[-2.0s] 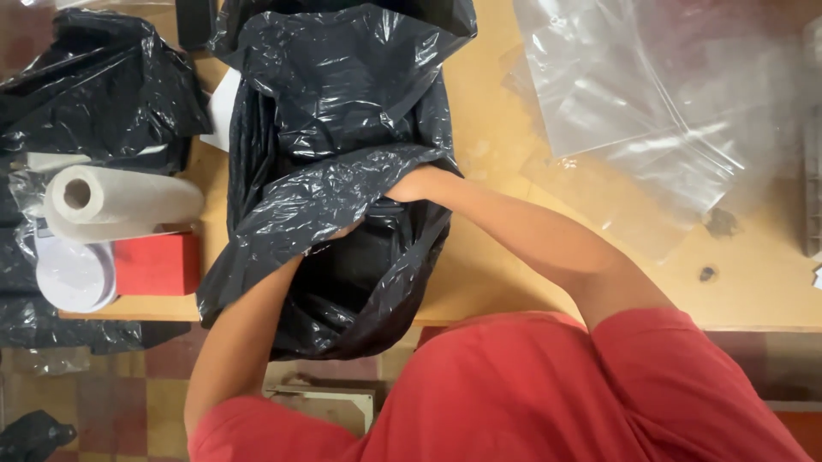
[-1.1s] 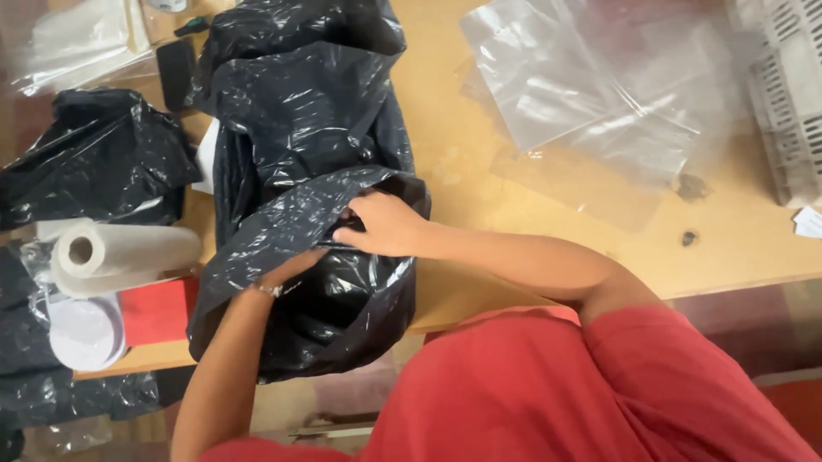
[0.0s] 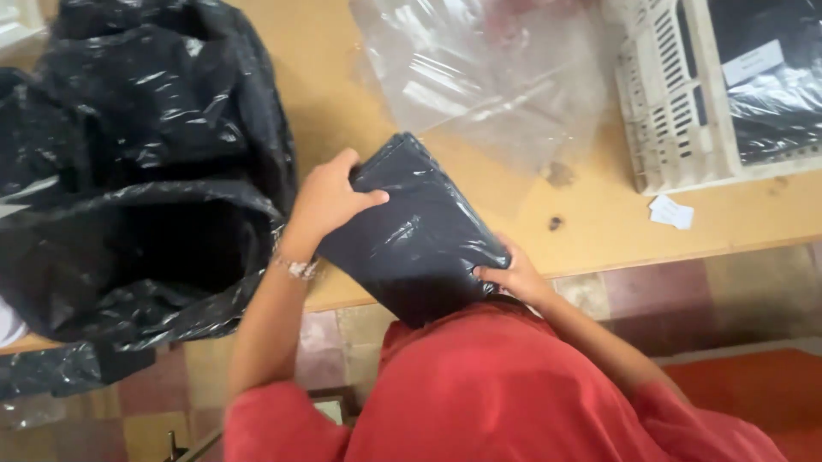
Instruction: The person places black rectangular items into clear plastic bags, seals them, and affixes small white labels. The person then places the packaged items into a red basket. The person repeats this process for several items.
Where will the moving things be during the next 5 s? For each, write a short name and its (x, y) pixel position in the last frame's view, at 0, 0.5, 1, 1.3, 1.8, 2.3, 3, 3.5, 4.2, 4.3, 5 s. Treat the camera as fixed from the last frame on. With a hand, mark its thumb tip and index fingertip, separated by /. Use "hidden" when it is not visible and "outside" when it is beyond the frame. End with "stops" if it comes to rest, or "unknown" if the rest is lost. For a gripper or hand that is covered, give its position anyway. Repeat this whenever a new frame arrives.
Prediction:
stack of folded black plastic bags: (411, 231) (435, 242) (432, 240) (431, 243) (431, 248) (426, 247) (431, 236) (437, 244) stops
left hand: (388, 203)/(361, 176) (399, 197)/(392, 181) (403, 205)/(396, 192) (402, 206)/(397, 191) (405, 211)/(404, 193) (392, 211)/(379, 197) (440, 285)/(476, 280) (474, 228)/(476, 233) (494, 141)/(471, 116) (492, 115)/(472, 101) (484, 72)/(487, 80)
right hand: (476, 278)/(482, 243) (480, 265)/(482, 248) (483, 268)/(487, 253) (482, 270)/(485, 255) (480, 274)/(486, 258) (475, 260)/(477, 238) (451, 139)/(450, 135) (512, 164)/(515, 162) (530, 125)/(540, 132) (520, 129)/(533, 125) (442, 137)/(449, 133)

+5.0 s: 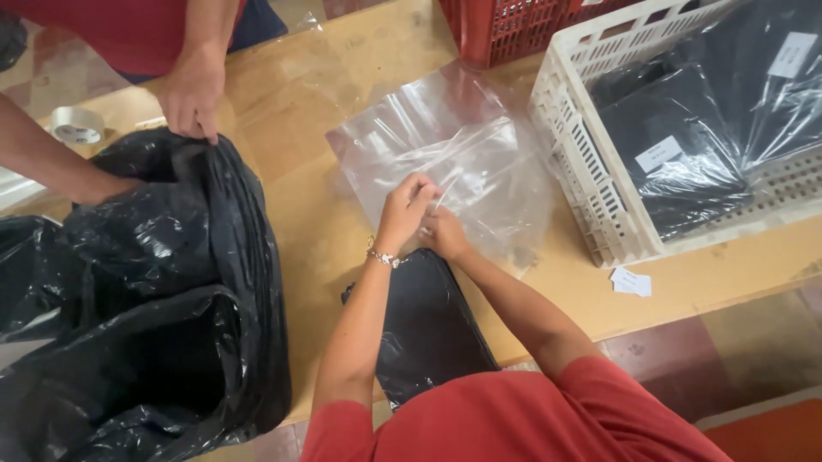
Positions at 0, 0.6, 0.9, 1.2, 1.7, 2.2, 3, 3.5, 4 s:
clear plastic bag: (456, 180) (363, 210) (352, 218) (381, 230) (376, 259) (332, 267) (409, 286) (416, 283) (406, 275)
left hand: (432, 186)/(436, 192) (284, 247)/(298, 255) (276, 222)/(279, 225) (344, 236)/(330, 234) (332, 257)/(329, 259) (301, 242)/(288, 234) (367, 343)/(348, 360) (379, 318)/(374, 322) (326, 319)/(316, 320)
right hand: (412, 233)/(419, 229) (421, 180)/(423, 154) (420, 185)/(420, 187) (382, 198)/(398, 199) (344, 278)/(362, 276) (297, 269)/(322, 263) (389, 303)/(397, 305) (398, 308)/(401, 307) (452, 258)/(450, 257)

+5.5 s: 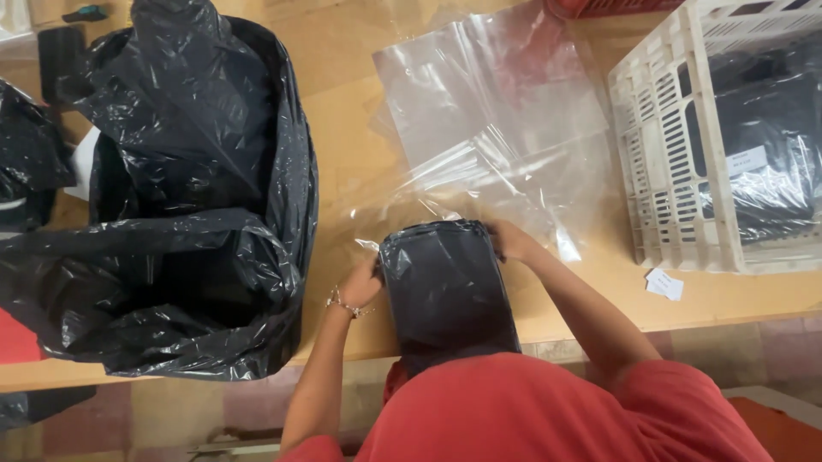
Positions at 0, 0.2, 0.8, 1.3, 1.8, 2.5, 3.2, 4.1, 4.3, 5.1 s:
clear plastic bag: (456, 205) (460, 201) (457, 199) (458, 214) (457, 208) (455, 217) (443, 239) (447, 258) (442, 258) (445, 228)
left hand: (383, 275)/(391, 256) (374, 260)/(378, 255) (387, 248)/(371, 259) (400, 268)/(386, 275) (392, 263)/(379, 275) (388, 278)/(383, 268) (368, 266)/(369, 257) (404, 261)/(403, 257) (407, 263)/(405, 265) (384, 274)/(382, 266)
right hand: (479, 241)/(471, 235) (487, 220)/(486, 217) (473, 225)/(472, 223) (476, 251)/(496, 251) (498, 216)/(506, 230) (495, 237)/(483, 232) (485, 241)/(478, 225) (484, 247)/(480, 258) (481, 249)/(479, 259) (479, 233)/(480, 224)

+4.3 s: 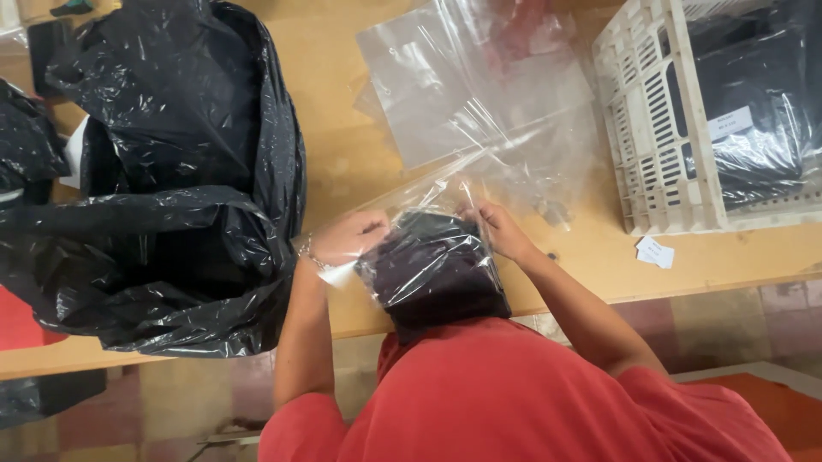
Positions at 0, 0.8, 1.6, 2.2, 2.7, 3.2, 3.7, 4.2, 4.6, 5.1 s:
stack of folded black plastic bags: (434, 269) (431, 257) (430, 258) (435, 254) (437, 252) (430, 253) (433, 261) (434, 257) (433, 253) (424, 253)
clear plastic bag: (424, 225) (431, 201) (431, 193) (435, 189) (434, 191) (426, 194) (425, 209) (434, 215) (435, 223) (427, 234)
left hand: (388, 229)/(387, 233) (373, 250)/(372, 242) (376, 246)/(378, 238) (425, 196)/(422, 198) (383, 225)/(379, 234) (355, 220)/(351, 232) (374, 208)/(368, 210) (379, 284)/(373, 262) (369, 274)/(364, 277) (384, 326)/(378, 327)
right hand: (463, 215)/(462, 227) (464, 205)/(465, 195) (471, 198)/(470, 198) (456, 204)/(467, 202) (466, 193)/(477, 207) (457, 204)/(480, 206) (452, 258)/(485, 254) (485, 215)/(493, 228) (488, 231)/(498, 237) (515, 287)/(520, 290)

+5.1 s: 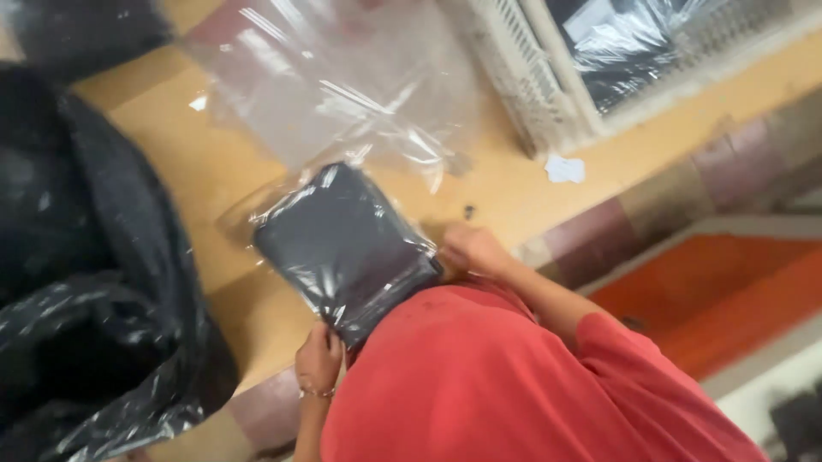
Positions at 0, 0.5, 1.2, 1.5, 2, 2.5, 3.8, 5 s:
stack of folded black plastic bags: (344, 250) (341, 248) (342, 247) (340, 251) (339, 256) (340, 252) (230, 240) (302, 240)
clear plastic bag: (340, 231) (341, 230) (340, 230) (337, 235) (335, 249) (338, 246) (208, 216) (311, 250)
small white label: hidden (567, 160) (572, 159) (567, 170) (351, 281) (346, 267) hidden (302, 242)
left hand: (334, 335)/(329, 338) (334, 330)/(326, 335) (361, 312)/(353, 303) (360, 306)/(354, 311) (365, 324)/(358, 321) (338, 320)/(323, 330) outside (321, 308)/(299, 314)
right hand: (443, 251)/(449, 252) (565, 167)/(576, 153) (579, 156)/(579, 154) (582, 180)/(580, 183) (366, 276)/(357, 250) (406, 243)/(408, 225) (267, 34)/(282, 30) (357, 249)/(383, 220)

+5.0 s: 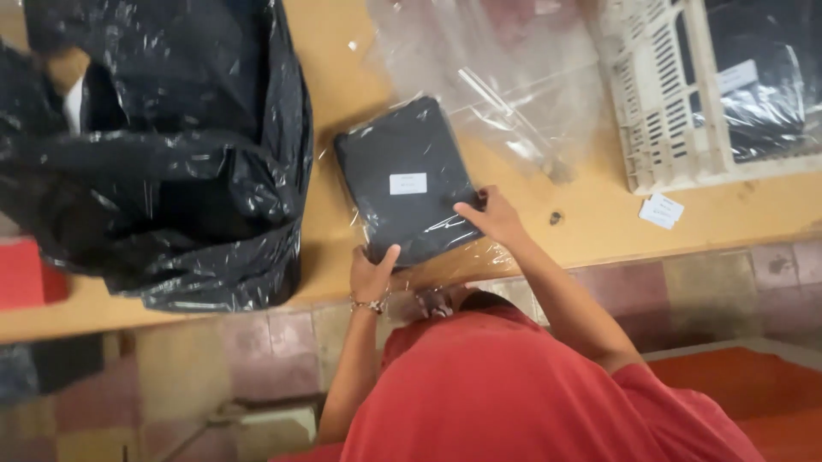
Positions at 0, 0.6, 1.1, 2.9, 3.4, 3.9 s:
stack of folded black plastic bags: (407, 182) (438, 188) outside outside outside hidden
clear plastic bag: (411, 195) (433, 206) outside outside outside hidden
small white label: (407, 184) (427, 162) outside hidden hidden hidden
left hand: (404, 247)/(374, 250) (404, 193)/(391, 197) outside unknown
right hand: (455, 206)/(480, 194) (483, 191)/(478, 204) (763, 24)/(751, 45) outside outside (740, 114)/(737, 93)

